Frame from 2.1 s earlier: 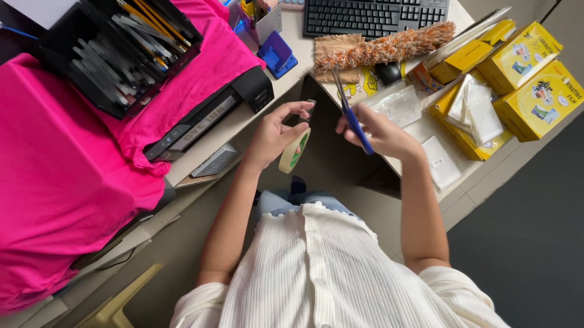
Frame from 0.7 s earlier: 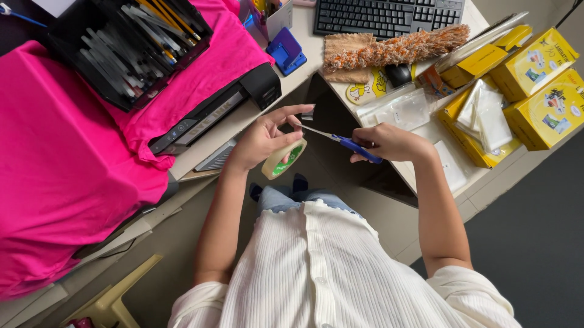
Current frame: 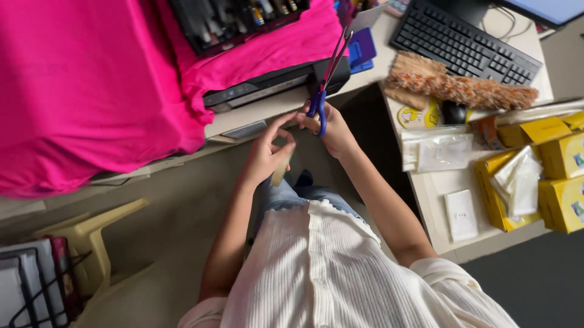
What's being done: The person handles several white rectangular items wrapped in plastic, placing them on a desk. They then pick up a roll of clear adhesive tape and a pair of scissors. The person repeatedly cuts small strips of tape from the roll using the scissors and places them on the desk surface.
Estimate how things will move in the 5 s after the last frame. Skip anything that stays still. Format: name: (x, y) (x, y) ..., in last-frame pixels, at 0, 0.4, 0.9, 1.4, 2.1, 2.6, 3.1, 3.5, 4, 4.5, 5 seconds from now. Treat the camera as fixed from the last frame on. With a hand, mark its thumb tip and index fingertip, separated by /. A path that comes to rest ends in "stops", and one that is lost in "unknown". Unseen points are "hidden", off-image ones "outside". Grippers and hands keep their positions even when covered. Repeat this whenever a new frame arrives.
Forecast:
blue-handled scissors: (322, 92) (262, 90) (230, 74) (226, 74) (242, 82) (267, 130) (322, 119) (394, 120) (402, 97) (403, 90) (405, 81)
roll of clear tape: (281, 167) (235, 166) (221, 164) (215, 157) (217, 148) (243, 131) (298, 119) (338, 114) (361, 117) (367, 126) (368, 123)
left hand: (294, 147)/(293, 115) (240, 145)/(230, 114) (233, 147)/(229, 118) (230, 140)/(227, 112) (226, 136)/(224, 110) (241, 112)/(237, 95) (298, 130)/(293, 109) (340, 119)/(338, 75) (362, 127)/(373, 75) (375, 130)/(374, 64) (370, 126)/(384, 84)
right hand: (298, 118)/(305, 110) (249, 117)/(256, 107) (241, 88)/(242, 74) (239, 90)/(242, 75) (243, 98)/(261, 88) (240, 154)/(249, 130) (297, 134)/(305, 123) (366, 128)/(365, 123) (380, 93)/(399, 86) (385, 86)/(399, 79) (388, 86)/(408, 75)

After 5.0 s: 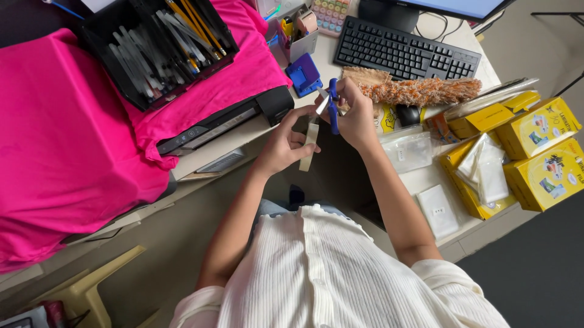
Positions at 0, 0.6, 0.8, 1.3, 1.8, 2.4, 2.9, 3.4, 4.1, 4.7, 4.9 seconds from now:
blue-handled scissors: (331, 103) (362, 115) (365, 129) (360, 131) (354, 131) (321, 115) (251, 103) (231, 116) (222, 116) (226, 111) (225, 112)
roll of clear tape: (309, 147) (302, 142) (301, 140) (302, 151) (301, 156) (269, 163) (229, 178) (202, 184) (200, 197) (201, 203) (201, 203)
small strip of clear tape: hidden hidden hidden (312, 117) (313, 121) (260, 119) (232, 130) hidden hidden hidden hidden
left hand: (312, 149)/(314, 110) (304, 127)/(306, 100) (303, 125)/(306, 99) (309, 135)/(316, 111) (309, 139)/(316, 116) (272, 145)/(263, 110) (236, 161)/(226, 124) (211, 169)/(204, 131) (206, 182)/(188, 152) (208, 189)/(196, 159) (207, 189)/(197, 160)
right hand: (319, 110)/(332, 98) (364, 135)/(370, 125) (373, 152)/(377, 136) (377, 144)/(374, 138) (371, 142)/(369, 139) (312, 136)/(311, 122) (233, 133)/(239, 122) (212, 143)/(219, 131) (208, 133)/(219, 128) (211, 127)/(224, 125) (208, 127)/(223, 127)

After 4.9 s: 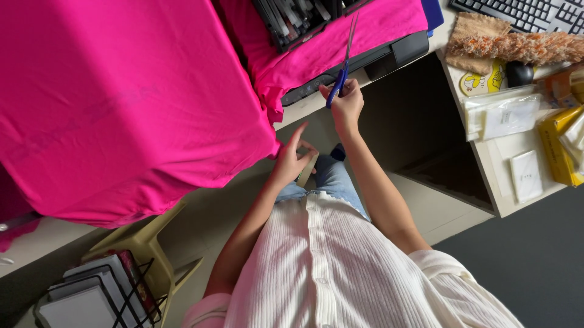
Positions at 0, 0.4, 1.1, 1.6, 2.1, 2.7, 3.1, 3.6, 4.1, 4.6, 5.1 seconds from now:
blue-handled scissors: (344, 70) (342, 78) (367, 141) (439, 111) (484, 113) (547, 87) (565, 72) outside (549, 108) (545, 110) (536, 112)
roll of clear tape: (308, 169) (309, 167) (343, 127) (419, 104) (460, 114) (511, 105) (510, 106) (517, 112) (514, 105) (504, 125) (491, 135)
small strip of clear tape: hidden hidden hidden hidden hidden hidden hidden hidden hidden (537, 90) (521, 97)
left hand: (314, 154)/(306, 122) (316, 153)/(308, 121) (341, 115)/(332, 91) (422, 118)/(419, 86) (466, 115)/(468, 83) (513, 110)/(516, 61) (513, 113)/(533, 72) (530, 105)/(548, 67) (529, 87)/(548, 58) (524, 110)/(541, 84) (508, 120)/(525, 91)
right hand: (321, 86)/(337, 87) (322, 89)/(335, 95) (340, 150)/(351, 141) (415, 121)/(424, 111) (486, 112)/(507, 102) (526, 89)/(552, 79) (550, 75)/(582, 68) (581, 71)/outside (549, 139)/(556, 119) (557, 132)/(560, 118) (546, 135)/(551, 122)

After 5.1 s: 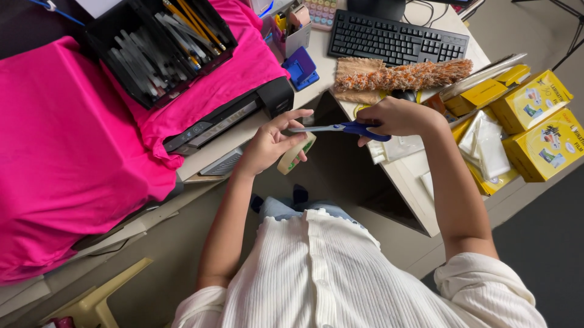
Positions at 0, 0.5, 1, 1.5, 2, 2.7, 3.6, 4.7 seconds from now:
blue-handled scissors: (348, 128) (301, 135) (247, 119) (236, 121) (231, 116) (232, 105) (221, 108) (212, 106)
roll of clear tape: (297, 153) (244, 167) (209, 177) (207, 179) (204, 172) (211, 180) (218, 183) (218, 187)
small strip of clear tape: (308, 118) (246, 121) (212, 141) hidden hidden hidden hidden hidden
left hand: (304, 139)/(310, 113) (253, 149)/(249, 115) (216, 166)/(209, 137) (215, 169)/(209, 139) (211, 164)/(202, 133) (215, 171)/(199, 142) (222, 174)/(212, 148) (223, 178)/(211, 149)
right hand: (359, 145)/(366, 134) (316, 150)/(314, 131) (231, 135)/(234, 131) (221, 149)/(225, 138) (216, 137)/(220, 134) (221, 122)/(231, 119) (207, 120)/(221, 122) (205, 118)/(222, 114)

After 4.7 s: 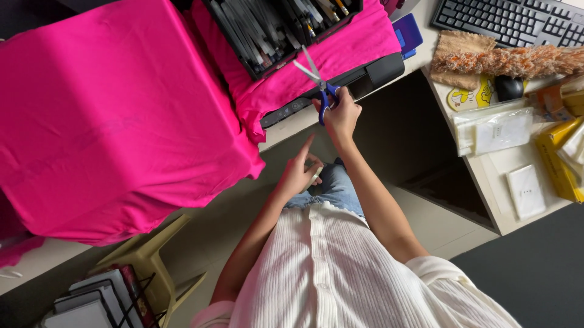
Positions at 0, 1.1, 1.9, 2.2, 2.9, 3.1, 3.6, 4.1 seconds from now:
blue-handled scissors: (324, 88) (413, 111) (503, 109) (509, 110) (558, 83) (560, 81) (545, 114) (526, 120)
roll of clear tape: (314, 176) (396, 133) (462, 112) (470, 121) (506, 119) (501, 122) (487, 116) (489, 132)
left hand: (320, 167)/(311, 135) (406, 145)/(409, 128) (464, 116)/(470, 90) (480, 115)/(483, 83) (507, 122)/(533, 79) (504, 126)/(530, 84) (503, 98)/(512, 74) (508, 115)/(523, 89)
right hand: (313, 100)/(334, 99) (394, 126)/(397, 114) (483, 109)/(499, 102) (494, 103)/(514, 101) (531, 81)/(553, 72) (534, 85)/(565, 62) (542, 142)/(548, 123) (545, 137)/(538, 127)

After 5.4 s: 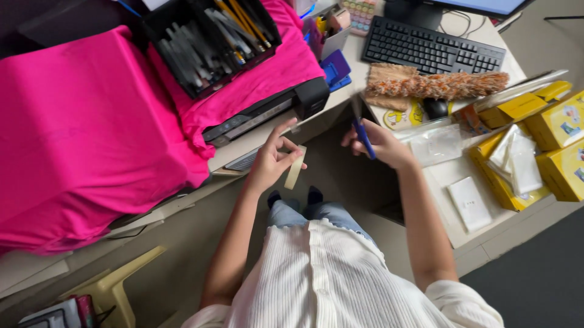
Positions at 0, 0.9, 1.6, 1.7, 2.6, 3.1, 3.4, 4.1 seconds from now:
blue-handled scissors: (360, 127) (266, 108) (267, 95) (266, 94) (261, 90) (262, 91) (263, 92) (269, 91)
roll of clear tape: (295, 168) (241, 179) stops
left hand: (299, 154)/(293, 120) (245, 164)/(233, 133) (242, 169)/(235, 140) (243, 169)/(236, 141) (245, 173)/(240, 144) stops
right hand: (353, 146)/(353, 137) (257, 132)/(263, 125) (257, 111)/(272, 112) (257, 110)/(271, 111) (265, 104)/(274, 99) (267, 104)/(275, 99) (256, 106)/(275, 106) (260, 111)/(274, 110)

